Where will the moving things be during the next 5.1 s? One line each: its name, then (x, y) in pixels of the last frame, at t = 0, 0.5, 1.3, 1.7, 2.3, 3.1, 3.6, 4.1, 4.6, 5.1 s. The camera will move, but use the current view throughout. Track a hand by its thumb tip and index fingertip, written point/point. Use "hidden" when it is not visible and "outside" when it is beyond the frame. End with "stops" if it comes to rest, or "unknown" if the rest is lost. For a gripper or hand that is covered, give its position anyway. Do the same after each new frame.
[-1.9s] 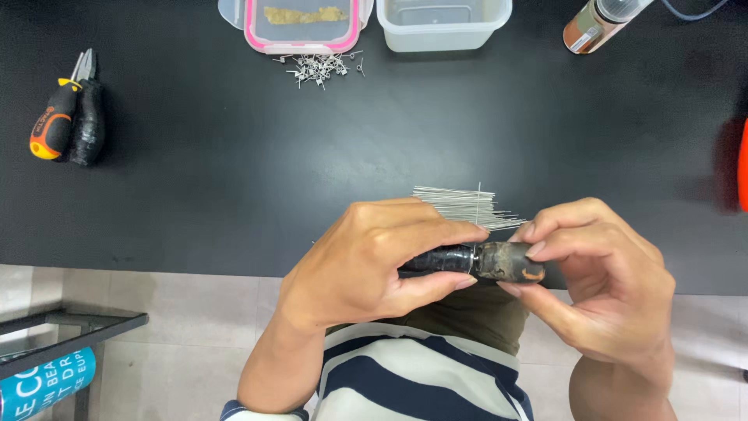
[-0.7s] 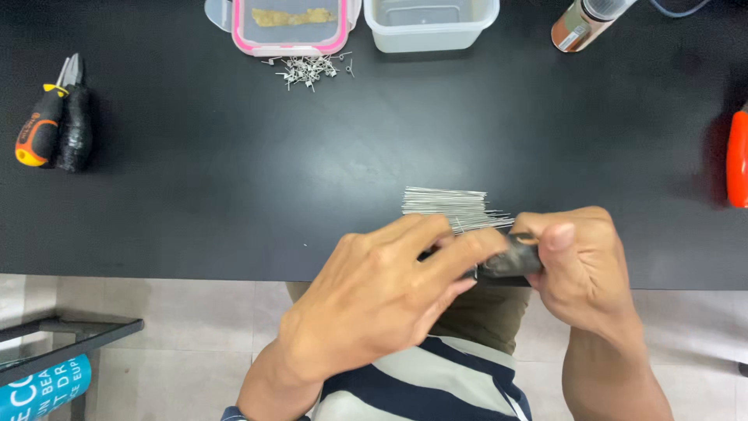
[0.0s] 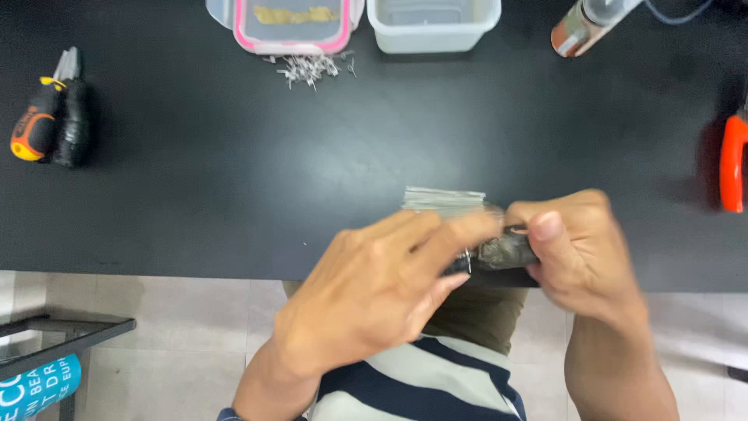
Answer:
black-handled mandrel tool with metal pin: (456, 264) (452, 253) (393, 236) (288, 157) (347, 206) (386, 244) (342, 209) (351, 225) (402, 276) (432, 268)
worn gray-brown winding tool with a hole in its tip: (507, 250) (503, 246) (541, 230) (540, 231) (544, 232) (625, 231) (553, 225) (504, 214) (572, 265) (513, 269)
thin silver wire piece: (469, 262) (474, 249) (425, 233) (328, 102) (330, 84) stops
left hand: (455, 282)/(490, 224) (455, 270)/(491, 181) (416, 249)/(420, 222) (305, 167)/(301, 83) (381, 217)/(386, 162) (418, 268)/(441, 226) (369, 224)/(381, 159) (382, 239)/(388, 187) (434, 284)/(427, 269) (463, 279)/(457, 265)
right hand: (542, 219)/(549, 266) (530, 227)/(552, 263) (485, 225)/(495, 201) (488, 215)/(489, 215) (490, 211)/(490, 212) (542, 220)/(554, 221) (497, 214)/(499, 220) (442, 220)/(484, 194) (546, 240)/(578, 174) (492, 258)/(548, 168)

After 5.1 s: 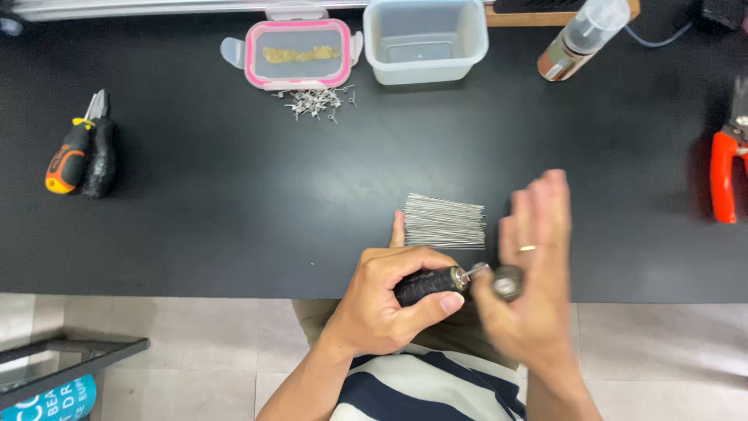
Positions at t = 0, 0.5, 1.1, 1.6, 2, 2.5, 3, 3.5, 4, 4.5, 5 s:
black-handled mandrel tool with metal pin: (429, 284) (425, 278) (359, 243) (378, 252) (428, 274) (431, 277) (433, 308) (430, 281) (410, 267) (379, 255) (390, 291)
worn gray-brown winding tool with a hole in its tip: (506, 283) (512, 268) (499, 232) (499, 234) (495, 231) (495, 229) (514, 236) (510, 236) (518, 234) (522, 238) (591, 256)
left hand: (457, 294)/(452, 281) (448, 292)/(448, 270) (379, 243)/(387, 234) (401, 259)/(399, 246) (452, 286)/(447, 266) (457, 289)/(448, 270) (461, 321)/(452, 303) (458, 292)/(452, 273) (443, 276)/(439, 248) (412, 264)/(410, 233) (414, 313)/(436, 274)
right hand: (487, 273)/(533, 187) (490, 245)/(511, 184) (450, 232)/(454, 217) (447, 246)/(462, 210) (453, 236)/(458, 212) (449, 231)/(462, 204) (464, 251)/(477, 197) (467, 234)/(469, 222) (468, 233)/(474, 211) (477, 224)/(475, 225) (515, 252)/(523, 256)

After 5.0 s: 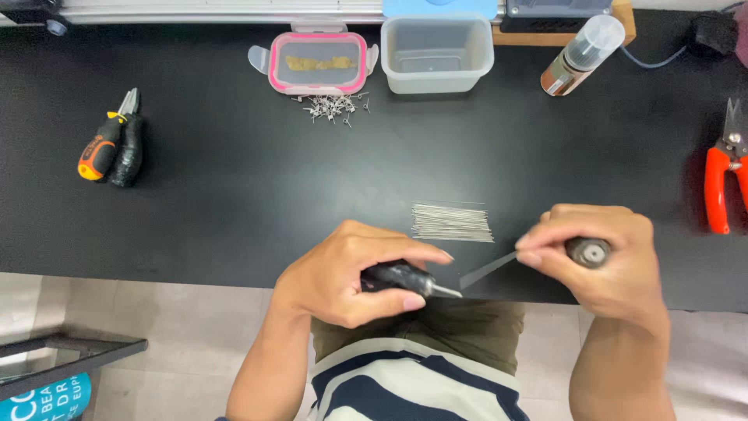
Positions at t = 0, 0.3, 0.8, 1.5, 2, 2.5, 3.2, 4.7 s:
black-handled mandrel tool with metal pin: (399, 277) (424, 305) (423, 311) (422, 309) (428, 280) (437, 279) (464, 295) (457, 282)
worn gray-brown winding tool with a hole in its tip: (589, 251) (577, 272) (568, 273) (564, 275) (518, 284) (501, 281) (508, 286) (501, 272)
thin silver wire piece: (489, 269) (483, 301) (480, 301) (477, 301) (474, 237) (466, 240) (489, 317) (475, 285)
left hand: (420, 299)/(443, 263) (445, 338)/(480, 293) (447, 345)/(476, 309) (446, 340)/(473, 310) (461, 301)/(470, 259) (464, 295)/(467, 257) (469, 305)/(484, 265) (463, 297)/(459, 269)
right hand: (517, 248)/(525, 252) (507, 274)/(509, 276) (502, 276)/(504, 278) (500, 277)/(501, 279) (511, 305)/(537, 271) (496, 300)/(520, 277) (524, 332)/(513, 245) (499, 319)/(496, 250)

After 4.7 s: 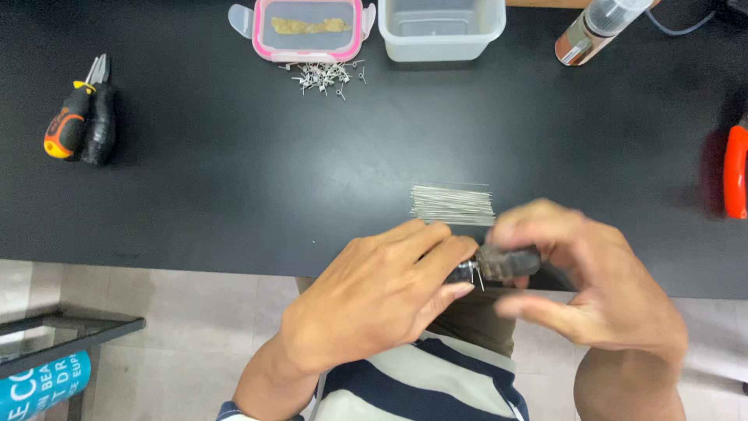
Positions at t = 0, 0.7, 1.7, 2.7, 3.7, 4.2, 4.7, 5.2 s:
black-handled mandrel tool with metal pin: (460, 272) (427, 263) (324, 196) (417, 290) (427, 263) (433, 264) (468, 285) (461, 276)
worn gray-brown winding tool with a hole in its tip: (508, 262) (553, 218) (537, 225) (575, 244) (523, 265) (503, 266) (512, 273) (507, 261)
thin silver wire piece: (479, 276) (461, 257) hidden hidden hidden hidden hidden hidden
thin silver wire piece: hidden hidden hidden (479, 284) (473, 227) (468, 225) (490, 317) (480, 305)
left hand: (467, 289)/(462, 258) (453, 282)/(465, 215) (349, 209)/(333, 117) (440, 322)/(482, 268) (456, 285)/(472, 240) (459, 283)/(470, 237) (469, 292)/(496, 239) (464, 290)/(476, 246)
right hand: (504, 312)/(504, 238) (520, 219)/(526, 189) (489, 209)/(489, 207) (507, 251)/(507, 248) (520, 286)/(546, 245) (498, 284)/(516, 268) (552, 246)/(534, 299) (532, 302)/(509, 222)

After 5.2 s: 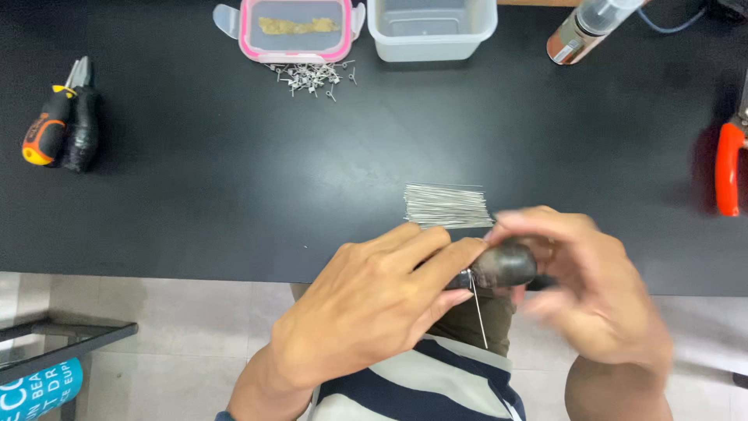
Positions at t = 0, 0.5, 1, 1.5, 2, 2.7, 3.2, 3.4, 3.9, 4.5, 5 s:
black-handled mandrel tool with metal pin: (459, 281) (452, 274) (457, 270) (454, 270) (415, 259) (301, 165) (368, 217) (374, 233) (382, 250) (416, 293) (419, 285)
worn gray-brown winding tool with a hole in its tip: (506, 264) (503, 262) (506, 255) (497, 264) (545, 223) (528, 225) (552, 221) (586, 219) (613, 227) (570, 248) (544, 231)
thin silver wire piece: (479, 310) (479, 292) (467, 268) (470, 268) (447, 254) (337, 110) hidden hidden hidden hidden hidden
thin silver wire piece: hidden hidden hidden hidden hidden hidden hidden (496, 201) (500, 228) (477, 287) (478, 249)
left hand: (462, 294)/(475, 249) (460, 288)/(488, 213) (453, 282)/(477, 243) (454, 285)/(479, 215) (441, 272)/(449, 231) (315, 175)/(302, 85) (402, 235)/(411, 184) (407, 254)/(421, 204) (409, 270)/(434, 232) (440, 324)/(479, 279) (446, 305)/(475, 271)
right hand: (532, 307)/(508, 224) (501, 285)/(495, 245) (547, 233)/(539, 282) (519, 257)/(548, 275) (499, 209)/(507, 204) (474, 235)/(488, 183) (496, 202)/(495, 206) (523, 195)/(526, 205) (537, 214)/(544, 213) (505, 258)/(501, 257) (536, 251)/(531, 203)

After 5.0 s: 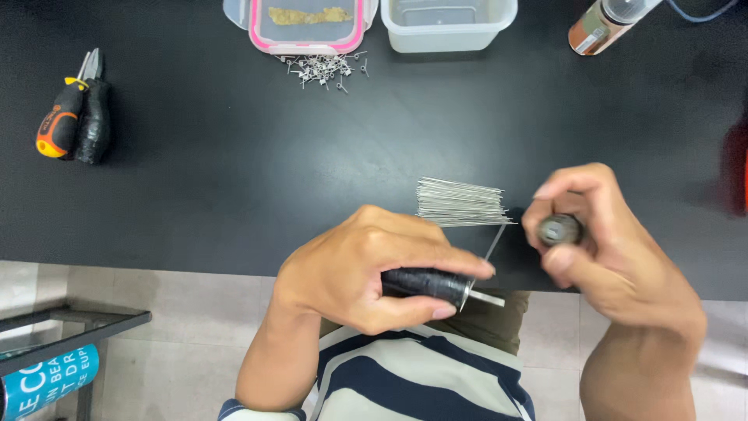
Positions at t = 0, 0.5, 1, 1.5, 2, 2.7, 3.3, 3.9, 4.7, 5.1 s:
black-handled mandrel tool with metal pin: (428, 285) (434, 261) (438, 262) (473, 284) (470, 269) (459, 263) (457, 262) (427, 259) (327, 157) (342, 199)
worn gray-brown winding tool with a hole in its tip: (559, 230) (532, 265) (506, 264) (520, 272) (518, 255) (507, 248) (501, 254) (565, 220) (549, 223) (558, 225)
thin silver wire piece: (490, 249) (482, 217) (471, 222) (499, 320) (489, 293) (478, 275) (474, 254) (460, 253) hidden hidden
left hand: (456, 306)/(487, 272) (470, 282)/(478, 237) (467, 282)/(473, 238) (476, 291)/(498, 251) (474, 281)/(485, 238) (465, 278)/(465, 243) (459, 277)/(496, 191) (454, 274)/(465, 213) (331, 177)/(337, 110) (374, 210)/(376, 136)
right hand: (550, 251)/(545, 200) (519, 290)/(555, 265) (502, 284)/(534, 259) (568, 249)/(536, 288) (518, 302)/(539, 231) (524, 297)/(501, 205) (527, 235)/(545, 275) (517, 214)/(521, 189) (491, 225)/(501, 183) (502, 201)/(502, 203)

